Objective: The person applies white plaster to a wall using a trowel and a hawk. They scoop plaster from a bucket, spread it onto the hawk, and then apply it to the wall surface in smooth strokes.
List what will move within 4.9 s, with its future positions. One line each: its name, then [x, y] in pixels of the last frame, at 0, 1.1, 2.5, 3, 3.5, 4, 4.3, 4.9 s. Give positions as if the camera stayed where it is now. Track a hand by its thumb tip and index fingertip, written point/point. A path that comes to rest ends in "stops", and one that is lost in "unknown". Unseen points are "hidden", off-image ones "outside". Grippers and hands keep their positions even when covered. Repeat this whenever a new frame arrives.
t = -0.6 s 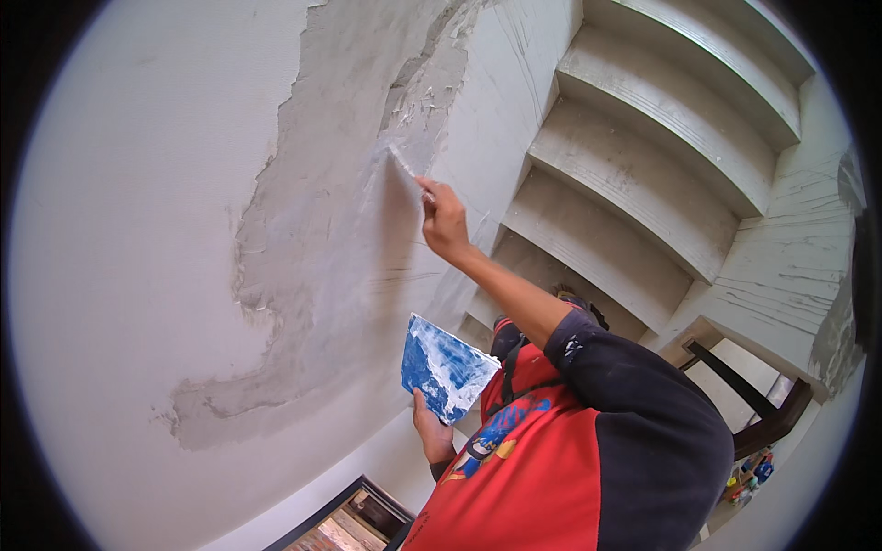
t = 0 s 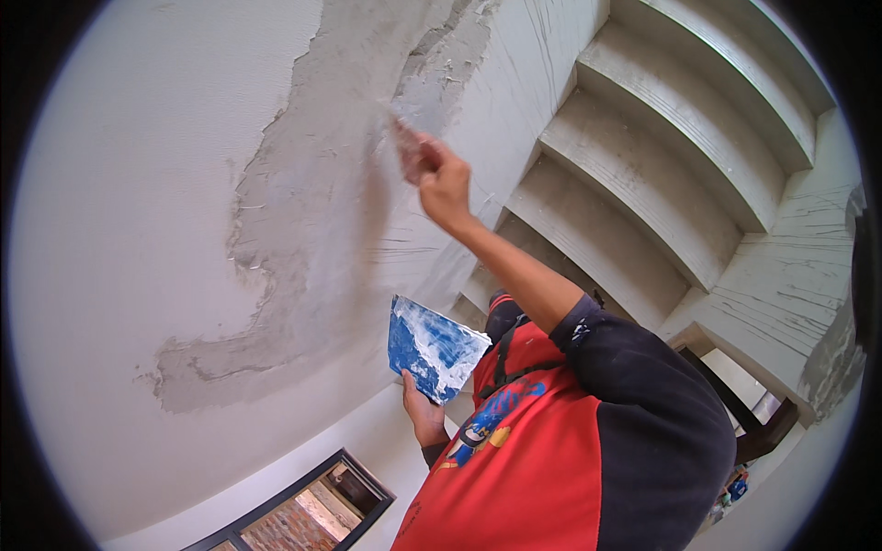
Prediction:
red plastering scraper: [407, 143] [433, 123] [378, 152] [414, 142] [455, 120] [442, 139] [421, 137] [467, 121]
left hand: [403, 370]/[416, 356] [408, 376]/[423, 365] [406, 370]/[420, 357] [414, 384]/[428, 370] [418, 389]/[428, 374] [415, 380]/[426, 365] stops
right hand: [422, 157]/[417, 138] [450, 149]/[442, 128] [394, 171]/[385, 142] [420, 164]/[413, 138] [461, 116]/[465, 113] [453, 131]/[456, 126] [419, 132]/[427, 117] [476, 109]/[478, 113]

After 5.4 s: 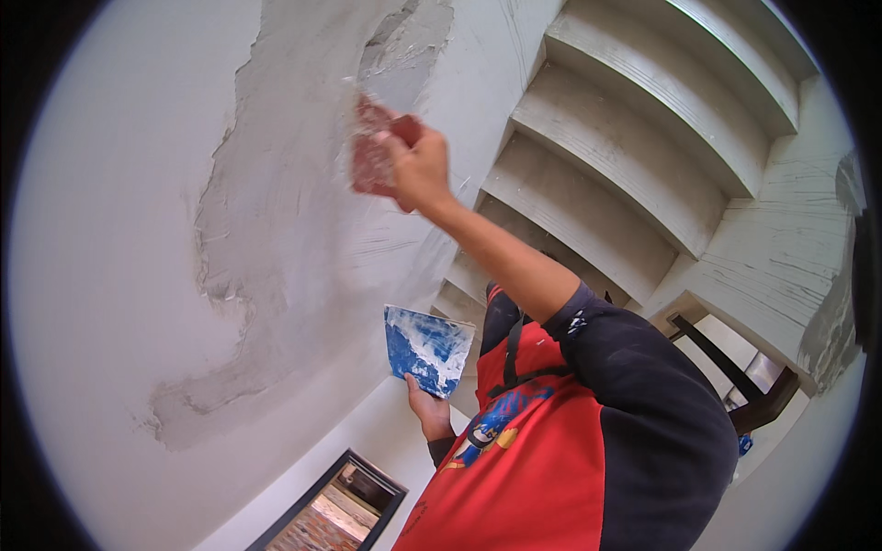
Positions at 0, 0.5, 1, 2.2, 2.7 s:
red plastering scraper: [379, 150] [380, 136] [370, 136] [428, 320] [440, 331]
blue plaster-covered hawk: [427, 350] [430, 351] [430, 355] [441, 376] [439, 377]
left hand: [404, 375]/[416, 360] [409, 377]/[421, 361] [413, 379]/[423, 363] [458, 378]/[459, 367] [459, 367]/[459, 356]
right hand: [383, 133]/[386, 125] [388, 125]/[390, 130] [372, 134]/[376, 134] [423, 300]/[428, 304] [448, 320]/[447, 319]

